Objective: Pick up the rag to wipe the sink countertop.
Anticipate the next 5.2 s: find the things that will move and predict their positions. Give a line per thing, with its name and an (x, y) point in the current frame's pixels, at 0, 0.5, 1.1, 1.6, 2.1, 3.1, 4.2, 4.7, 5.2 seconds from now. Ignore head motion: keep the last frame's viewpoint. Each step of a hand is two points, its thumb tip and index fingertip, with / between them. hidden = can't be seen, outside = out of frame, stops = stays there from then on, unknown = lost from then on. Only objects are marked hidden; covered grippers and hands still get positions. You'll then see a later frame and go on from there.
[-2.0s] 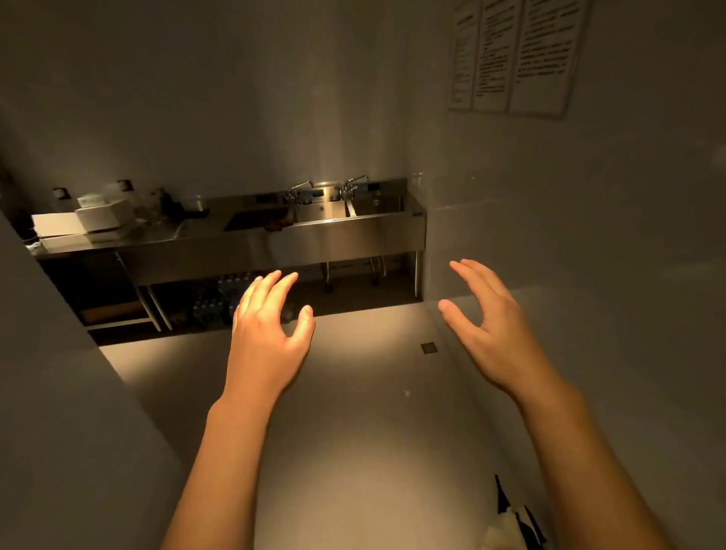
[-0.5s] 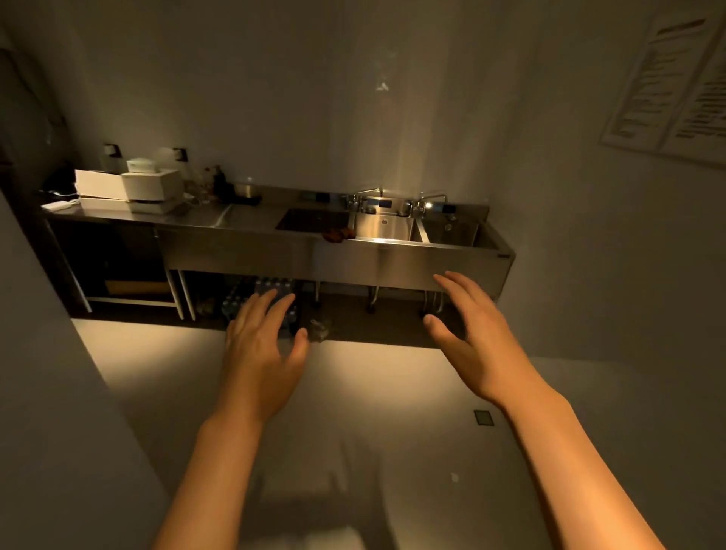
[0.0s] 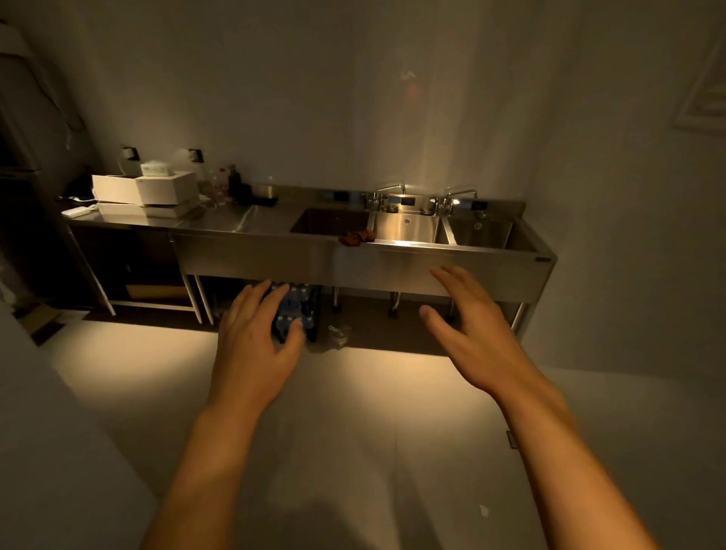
left hand: (295, 322)/(283, 286) (355, 249)/(345, 224) (383, 230)/(376, 210) (375, 203)/(370, 190) (343, 188)/(336, 181) (350, 179)/(342, 177) (318, 186)/(316, 185) (314, 201)/(314, 201) (321, 216)/(320, 210)
right hand: (425, 306)/(434, 263) (453, 232)/(456, 207) (456, 210)/(458, 193) (422, 190)/(427, 174) (392, 179)/(396, 166) (384, 179)/(385, 173) (353, 193)/(357, 190) (343, 215)/(352, 215) (344, 235)/(353, 230)

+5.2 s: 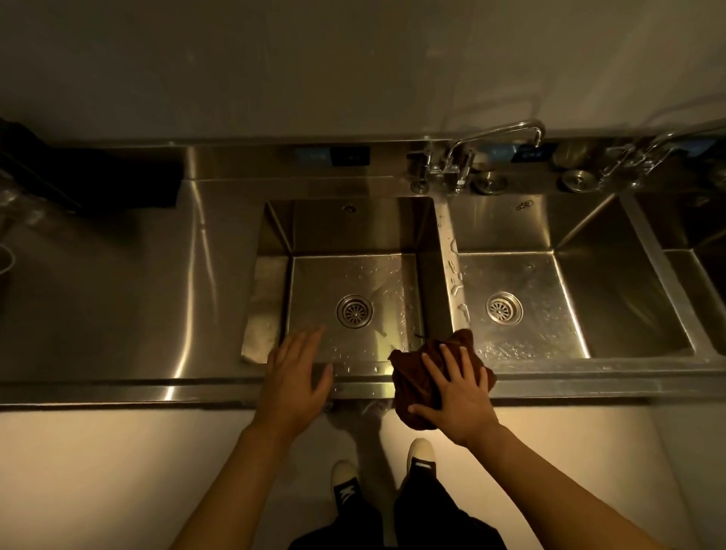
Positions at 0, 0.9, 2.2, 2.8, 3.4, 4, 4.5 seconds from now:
dark red rag: (437, 378) (340, 377) (426, 366) (443, 318) (434, 229) (433, 242) (444, 321)
left hand: (329, 364)/(319, 325) (255, 404)/(251, 368) (386, 368)/(393, 331) (441, 399)/(456, 372) (451, 295)/(453, 263) (455, 308)/(457, 284) (429, 376)/(440, 360)
right hand: (411, 403)/(425, 351) (322, 400)/(323, 359) (434, 383)/(429, 359) (448, 340)/(441, 307) (438, 239)/(431, 217) (438, 254)/(432, 232) (446, 336)/(441, 310)

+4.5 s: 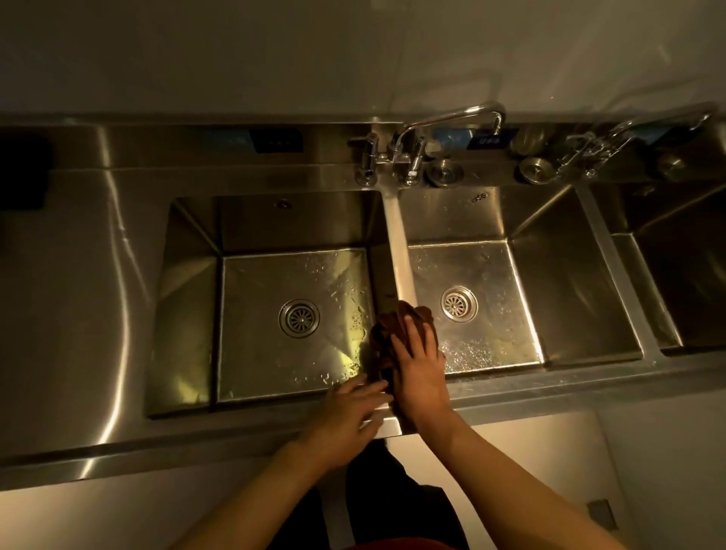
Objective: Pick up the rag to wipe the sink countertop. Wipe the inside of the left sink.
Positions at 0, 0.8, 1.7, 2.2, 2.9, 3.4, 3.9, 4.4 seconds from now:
dark red rag: (397, 338) (227, 321) (198, 278) (186, 367) (199, 320) (194, 342) (201, 405) (328, 380)
left hand: (381, 416)/(394, 393) (169, 324)/(151, 292) (152, 319)/(136, 291) (151, 320)/(137, 289) (158, 322)/(136, 290) stops
right hand: (399, 362)/(394, 330) (235, 310)/(229, 303) (195, 270)/(205, 258) (183, 347)/(191, 338) (196, 313)/(204, 301) (197, 364)/(183, 334) (188, 409)/(185, 397) (319, 388)/(317, 386)

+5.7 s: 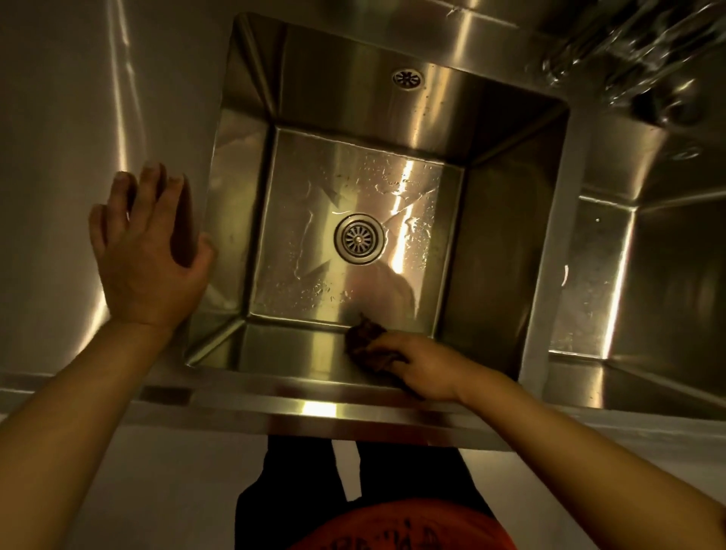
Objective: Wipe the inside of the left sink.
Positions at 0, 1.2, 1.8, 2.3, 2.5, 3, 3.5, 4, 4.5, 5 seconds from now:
dark red rag: (374, 346) (470, 196) (479, 326) (467, 212) (418, 206) (323, 135) (345, 118) (458, 118) (383, 130) (454, 173)
left hand: (201, 235)/(173, 176) (428, 363)/(409, 343) (430, 367)/(405, 355) (429, 364)/(414, 338) (406, 321)/(399, 293) (263, 219)/(252, 148) (267, 228)/(233, 151) (272, 229)/(238, 148) (267, 224)/(230, 150) (264, 220)/(230, 156)
right hand: (390, 365)/(364, 354) (498, 197)/(490, 177) (472, 360)/(467, 331) (468, 227)/(463, 206) (419, 219)/(412, 189) (340, 148)/(320, 138) (380, 138)/(363, 136) (488, 138)/(462, 138) (408, 148)/(391, 143) (468, 184)/(460, 173)

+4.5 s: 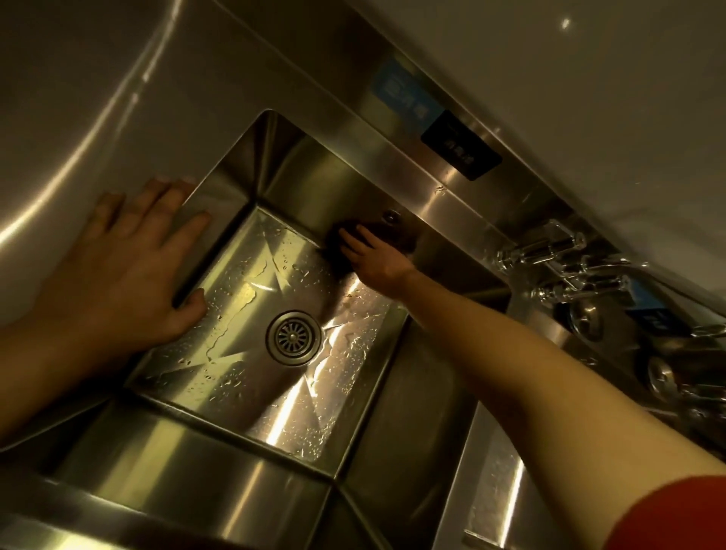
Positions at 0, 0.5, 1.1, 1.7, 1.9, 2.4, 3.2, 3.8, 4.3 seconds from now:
dark red rag: (355, 247) (405, 307) (299, 254) (208, 388) (206, 381) (347, 291) (240, 307) (329, 377) (209, 345)
left hand: (204, 293)/(202, 208) (204, 289)/(199, 214) (202, 293)/(201, 219) (200, 294)/(197, 225) (200, 292)/(196, 225) (199, 292)/(197, 223) (200, 293)/(199, 228) stops
right hand: (373, 271)/(359, 260) (415, 322)/(410, 309) (294, 262)/(309, 237) (174, 404)/(161, 366) (181, 392)/(161, 364) (346, 302)/(351, 271) (229, 317)/(215, 289) (315, 398)/(321, 354) (201, 360)/(172, 335)

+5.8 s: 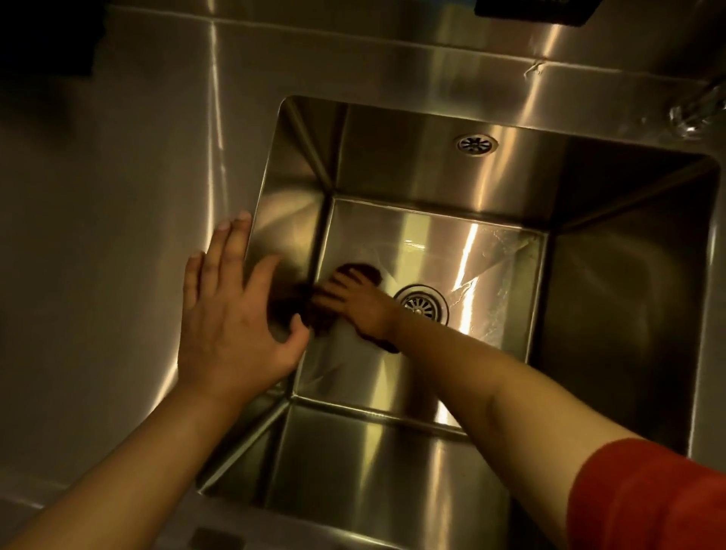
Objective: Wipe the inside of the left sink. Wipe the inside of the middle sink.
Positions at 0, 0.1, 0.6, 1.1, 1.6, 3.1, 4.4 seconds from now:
dark red rag: (346, 297) (369, 256) (487, 316) (356, 354) (403, 396) outside outside
left hand: (297, 317)/(277, 259) (297, 317)/(276, 259) (295, 318)/(273, 259) (300, 321)/(276, 260) (300, 334)/(283, 263) outside/(435, 515) outside
right hand: (351, 310)/(317, 292) (372, 277)/(344, 245) (493, 329)/(489, 284) (345, 361)/(324, 339) (419, 386)/(412, 335) (506, 544)/(514, 523) outside

